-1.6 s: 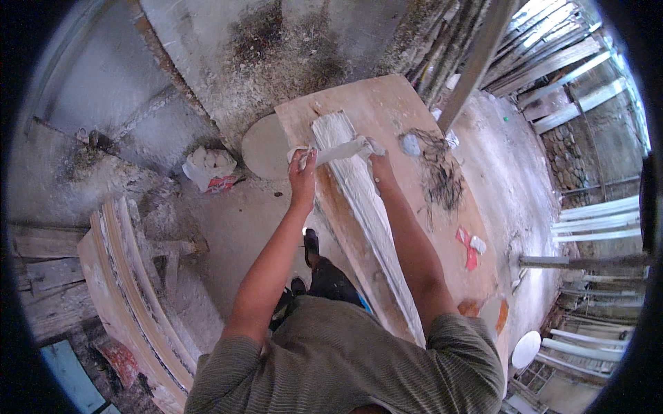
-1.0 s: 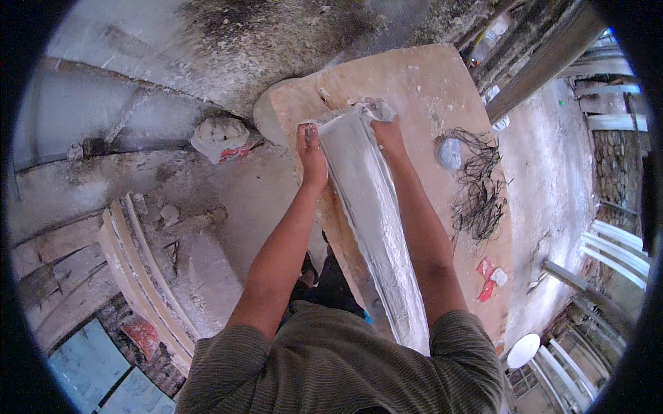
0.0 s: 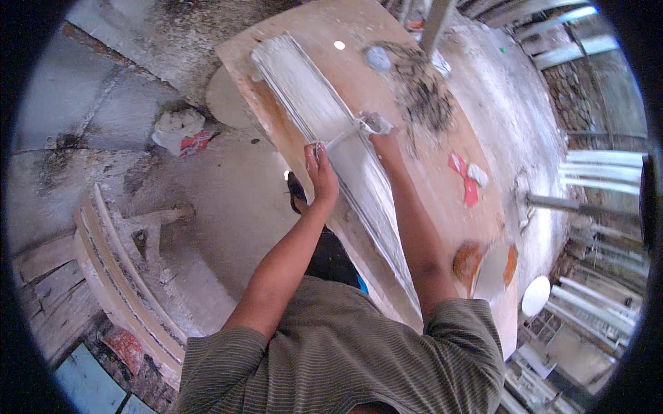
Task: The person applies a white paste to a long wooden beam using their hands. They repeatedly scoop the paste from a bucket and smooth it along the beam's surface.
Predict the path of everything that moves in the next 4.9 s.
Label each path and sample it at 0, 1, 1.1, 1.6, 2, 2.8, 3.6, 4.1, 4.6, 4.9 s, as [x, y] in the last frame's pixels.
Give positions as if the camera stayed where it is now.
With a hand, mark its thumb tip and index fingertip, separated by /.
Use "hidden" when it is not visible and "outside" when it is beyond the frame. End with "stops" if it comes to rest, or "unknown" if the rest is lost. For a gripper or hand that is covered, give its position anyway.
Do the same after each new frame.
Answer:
plaster-coated flat profile scraper: [342, 136] [438, 310] [446, 321] [462, 355] [468, 374] [475, 386] [485, 396] [489, 393] [420, 406] outside
left hand: [322, 146]/[322, 146] [428, 322]/[426, 317] [434, 330]/[433, 325] [453, 362]/[451, 359] [460, 380]/[460, 377] [467, 392]/[467, 390] [478, 399]/[477, 397] [479, 398]/[480, 395] [416, 413]/[417, 407] outside
right hand: [370, 134]/[368, 119] [451, 307]/[457, 295] [457, 319]/[464, 306] [472, 353]/[475, 346] [477, 372]/[480, 366] [480, 384]/[483, 380] [481, 394]/[482, 391] [475, 394]/[478, 390] [463, 383]/[467, 378] [457, 366]/[461, 361]

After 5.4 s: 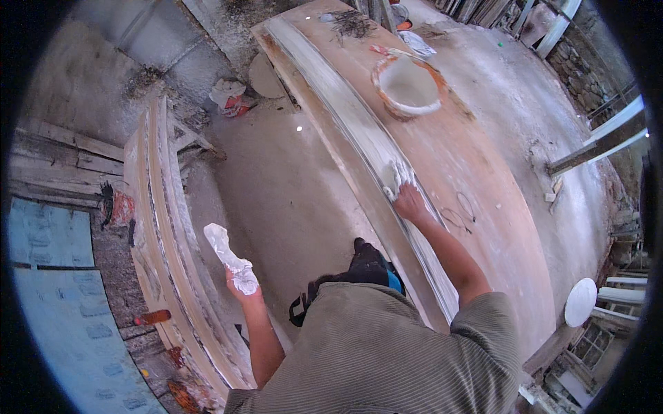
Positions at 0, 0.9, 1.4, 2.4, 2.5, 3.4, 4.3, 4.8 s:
plaster-coated flat profile scraper: [226, 254] [197, 83] [193, 71] [257, 63] [265, 69] [372, 127] [352, 97] [422, 175]
left hand: [227, 267]/[231, 258] [191, 90]/[197, 87] [196, 75]/[198, 76] [247, 60]/[254, 61] [253, 67]/[261, 69] [362, 105]/[370, 106] [338, 86]/[345, 87] [378, 120]/[384, 124]
right hand: [398, 199]/[403, 192] [305, 67]/[313, 65] [271, 29]/[275, 26] [325, 111]/[332, 108] [337, 136]/[345, 132] [372, 136]/[383, 136] [344, 103]/[352, 103] [414, 180]/[413, 188]

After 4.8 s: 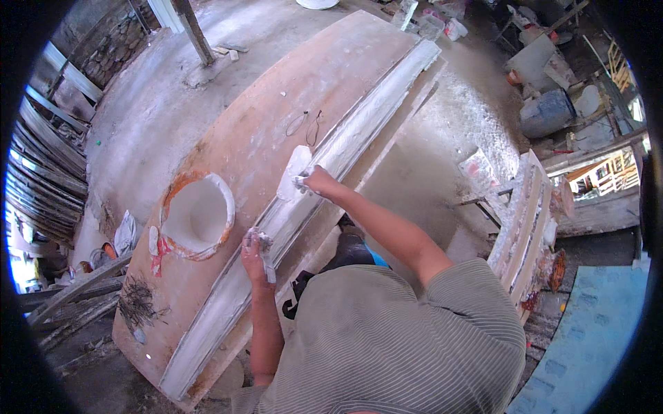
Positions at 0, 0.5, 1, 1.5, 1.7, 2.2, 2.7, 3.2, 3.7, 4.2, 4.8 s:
plaster-coated flat profile scraper: [294, 173] [278, 159] stops
orange plaster bucket: [197, 215] [197, 215] [197, 215] [197, 215] [197, 215] [204, 210] [205, 211] [211, 201] [211, 204] [213, 207] [215, 244]
left hand: [260, 232]/[260, 224] [302, 173]/[297, 172] [316, 164]/[308, 166] [200, 253]/[195, 263] [203, 239]/[201, 244] [206, 235]/[204, 237] [207, 230]/[198, 229] [222, 216]/[205, 215] [217, 216]/[200, 213] [219, 214]/[207, 212] [227, 261]/[205, 260]
right hand: [304, 179]/[309, 178] [304, 159]/[300, 158] [360, 106]/[355, 100] [232, 194]/[227, 197] [231, 206]/[231, 202] [225, 212]/[223, 206] [248, 193]/[242, 187] [236, 203]/[226, 194] [255, 199]/[249, 194] [245, 189]/[238, 181] [220, 214]/[215, 222]

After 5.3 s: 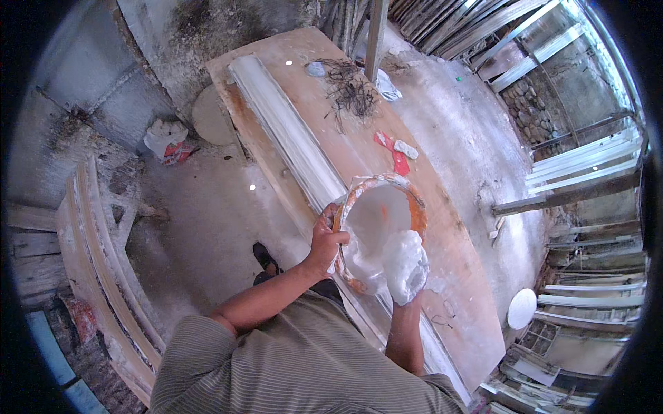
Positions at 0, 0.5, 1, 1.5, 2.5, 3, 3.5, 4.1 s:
orange plaster bucket: [380, 232] [300, 172] [204, 109] [188, 84] [195, 57] [208, 43] [217, 59] [241, 110]
left hand: [347, 240]/[349, 212] [271, 188]/[270, 164] [176, 141]/[172, 127] [158, 111]/[153, 104] [178, 74]/[180, 69] [188, 67]/[190, 57] [184, 76]/[183, 62] [187, 117]/[186, 102]
right hand: [418, 252]/[410, 242] [369, 213]/[373, 205] [305, 129]/[299, 131] [255, 85]/[263, 88] [227, 66]/[231, 64] [198, 87]/[202, 90] [246, 85]/[244, 87] [395, 286]/[394, 282]

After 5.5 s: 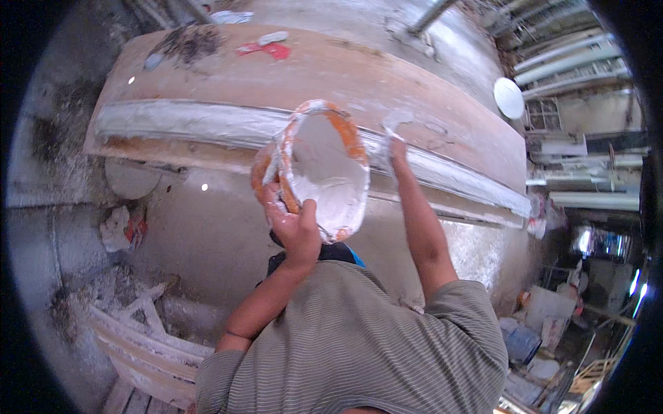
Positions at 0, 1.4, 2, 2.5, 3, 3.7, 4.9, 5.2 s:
orange plaster bucket: [314, 172] [405, 187] [404, 184] [363, 178] [368, 171] [402, 188] [521, 209] [533, 205]
left hand: [309, 199]/[288, 182] [401, 202]/[390, 182] [405, 211]/[395, 186] [375, 217]/[369, 208] [352, 210]/[325, 180] [400, 227]/[375, 208] [523, 228]/[515, 211] [530, 218]/[526, 206]
right hand: [388, 136]/[384, 140] [467, 208]/[469, 203] [366, 191]/[361, 180] [346, 201]/[341, 191] [360, 182]/[355, 168] [480, 185]/[475, 181] [519, 203]/[520, 201] [532, 206]/[532, 197]

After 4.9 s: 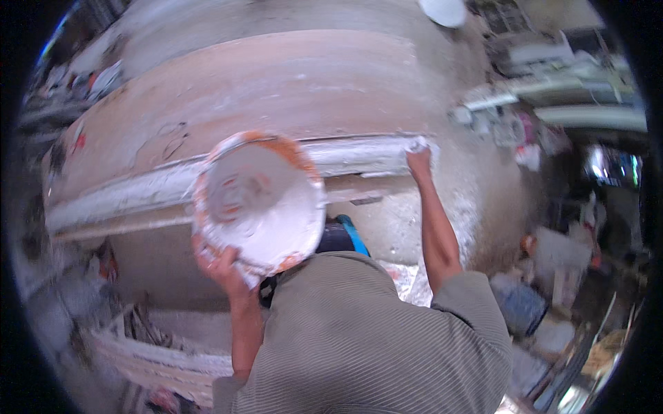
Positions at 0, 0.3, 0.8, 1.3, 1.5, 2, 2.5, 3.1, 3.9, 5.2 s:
orange plaster bucket: [259, 203] [272, 190] [233, 168] [195, 178] [160, 212] [113, 280] [83, 263] [53, 223] [61, 216] [62, 242]
left hand: [235, 251]/[207, 225] [260, 226]/[235, 206] [243, 199]/[223, 185] [211, 213]/[198, 206] [179, 241]/[161, 232] [127, 302]/[119, 303] [95, 282]/[90, 286] [65, 239]/[61, 245] [70, 235]/[64, 235] [65, 275]/[63, 265]
right hand: [406, 145]/[409, 142] [353, 166]/[341, 150] [278, 148]/[272, 142] [205, 187]/[202, 182] [239, 153]/[239, 156] [195, 146]/[198, 144] [121, 188]/[121, 184] [85, 181]/[82, 179] [78, 187]/[77, 184] [110, 192]/[105, 189]

